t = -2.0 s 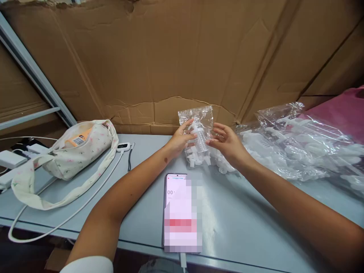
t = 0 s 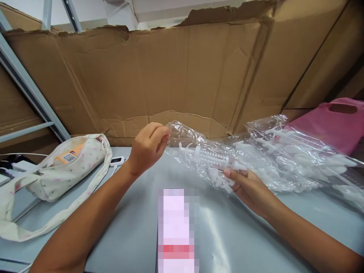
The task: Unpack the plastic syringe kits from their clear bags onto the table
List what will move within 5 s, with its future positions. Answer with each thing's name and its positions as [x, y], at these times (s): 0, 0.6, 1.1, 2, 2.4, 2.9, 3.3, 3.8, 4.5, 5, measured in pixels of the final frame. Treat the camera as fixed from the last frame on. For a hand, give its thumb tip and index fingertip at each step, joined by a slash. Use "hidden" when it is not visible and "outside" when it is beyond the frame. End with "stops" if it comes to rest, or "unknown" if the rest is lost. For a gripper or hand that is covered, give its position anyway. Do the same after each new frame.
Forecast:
clear plastic bag: [202, 154] [196, 159] [196, 169] [211, 145] [203, 150] [201, 155] [199, 160] [197, 165] [200, 155] [186, 161]
clear syringe with white plunger: [206, 156] [207, 161] [204, 165] [155, 152] [160, 163] [160, 162] hidden hidden hidden [153, 163]
bunch of small white nozzles: [221, 180] [219, 182] [222, 185] [242, 166] [230, 176] [230, 179] [227, 180] [226, 184] [224, 167] [188, 166]
left hand: [167, 137]/[169, 135] [167, 155]/[176, 146] [185, 177]/[194, 160] [147, 157]/[148, 148] [153, 169]/[155, 161] [151, 159]/[153, 153] [160, 158]/[159, 151] [165, 166]/[161, 171] [159, 159]/[157, 167] [167, 167]/[165, 173]
right hand: [223, 168]/[217, 160] [224, 175]/[235, 187] [223, 171]/[221, 167] [243, 151]/[241, 146] [232, 158]/[228, 154] [228, 162]/[225, 158] [225, 163]/[222, 159] [227, 167]/[218, 160] [234, 162]/[227, 159] [223, 173]/[211, 160]

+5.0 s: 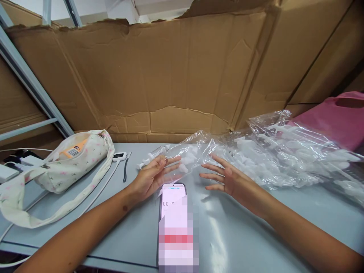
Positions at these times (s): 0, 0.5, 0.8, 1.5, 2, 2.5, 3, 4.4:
clear plastic bag: [187, 155] [202, 160] [207, 159] [218, 146] [231, 132] [261, 118] [212, 204] [192, 239]
bunch of small white nozzles: [188, 159] [192, 168] [188, 169] [185, 172] stops
left hand: [168, 161]/[165, 166] [174, 164]/[170, 171] [175, 167]/[176, 169] [175, 171]/[177, 169] [175, 171]/[177, 169] [174, 170]/[175, 168] [164, 156]/[171, 162] [196, 198]/[191, 207]
right hand: [222, 166]/[211, 155] [218, 164]/[221, 169] [223, 160]/[222, 164] [237, 149]/[233, 148] [252, 147]/[245, 140] [280, 140]/[271, 134] [219, 170]/[210, 171] [198, 199]/[207, 216]

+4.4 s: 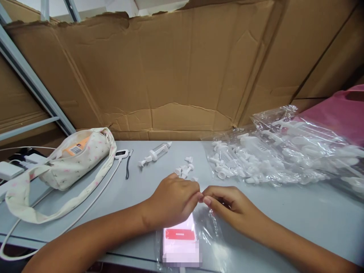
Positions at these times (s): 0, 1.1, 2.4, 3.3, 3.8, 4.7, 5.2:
clear plastic bag: [196, 235] [213, 217] [195, 158] [195, 148] [201, 142] [202, 141] [208, 132]
left hand: [200, 195]/[194, 203] [184, 164]/[178, 174] [182, 168]/[178, 177] [184, 173]/[183, 171] [189, 194]/[195, 173] [185, 171]/[175, 147] [181, 166]/[171, 148]
right hand: [201, 196]/[211, 212] [223, 167]/[225, 180] [214, 178]/[203, 170] [214, 176]/[208, 160] [216, 174]/[208, 161] [209, 177]/[205, 176] [210, 177]/[208, 177]

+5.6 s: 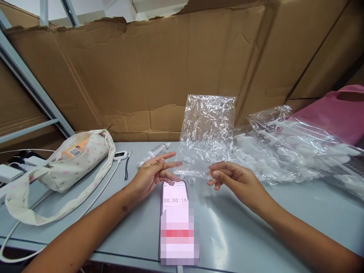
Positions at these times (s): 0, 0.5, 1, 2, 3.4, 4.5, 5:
clear plastic bag: [206, 136] [195, 141] [197, 150] [211, 156] [212, 159] [211, 164] hidden
bunch of small white nozzles: [186, 166] [186, 166] [187, 167] [188, 168] [187, 168] [196, 171] [173, 173]
bagged syringe kit: [230, 157] [230, 157] [230, 157] [230, 157] [230, 163] [235, 135] [225, 164]
left hand: [166, 157]/[175, 155] [180, 170]/[173, 177] [178, 161]/[180, 163] [199, 184]/[197, 164] [192, 169]/[193, 162] [201, 174]/[202, 167] [206, 174]/[200, 169]
right hand: [212, 172]/[209, 172] [206, 173]/[205, 177] [210, 167]/[209, 172] [224, 155]/[219, 152] [219, 151]/[223, 150] [243, 110]/[245, 119] [214, 150]/[218, 152]

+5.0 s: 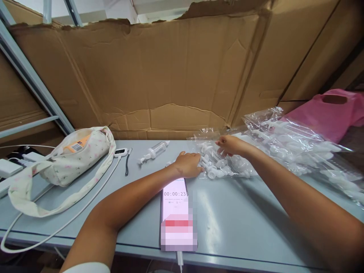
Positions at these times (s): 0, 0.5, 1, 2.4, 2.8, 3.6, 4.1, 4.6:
clear syringe with white plunger: [155, 152] [158, 148] [178, 140] [215, 149] [213, 151] [211, 154] [212, 152] [214, 150]
bagged syringe kit: [222, 158] [220, 158] [209, 162] stops
small white nozzle tip: hidden hidden hidden [191, 152] [189, 155] [186, 160] [183, 156] [187, 156]
left hand: [204, 169]/[199, 164] [174, 149]/[171, 143] [180, 146]/[191, 141] [193, 147]/[188, 166] [193, 158]/[184, 158] [191, 154]/[185, 167] [194, 160]/[188, 157] [191, 149]/[191, 157]
right hand: [212, 147]/[215, 149] [214, 139]/[216, 138] [195, 137]/[191, 137] [212, 149]/[217, 154] [210, 151]/[213, 154] [208, 154]/[211, 155] [209, 152]/[212, 153] [211, 152]/[210, 152]

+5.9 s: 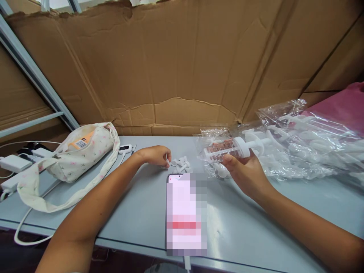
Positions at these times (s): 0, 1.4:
clear syringe with white plunger: [229, 149] [217, 154]
left hand: [169, 168]/[169, 164] [210, 163]/[204, 157]
right hand: [222, 154]/[225, 143] [236, 150]/[218, 144]

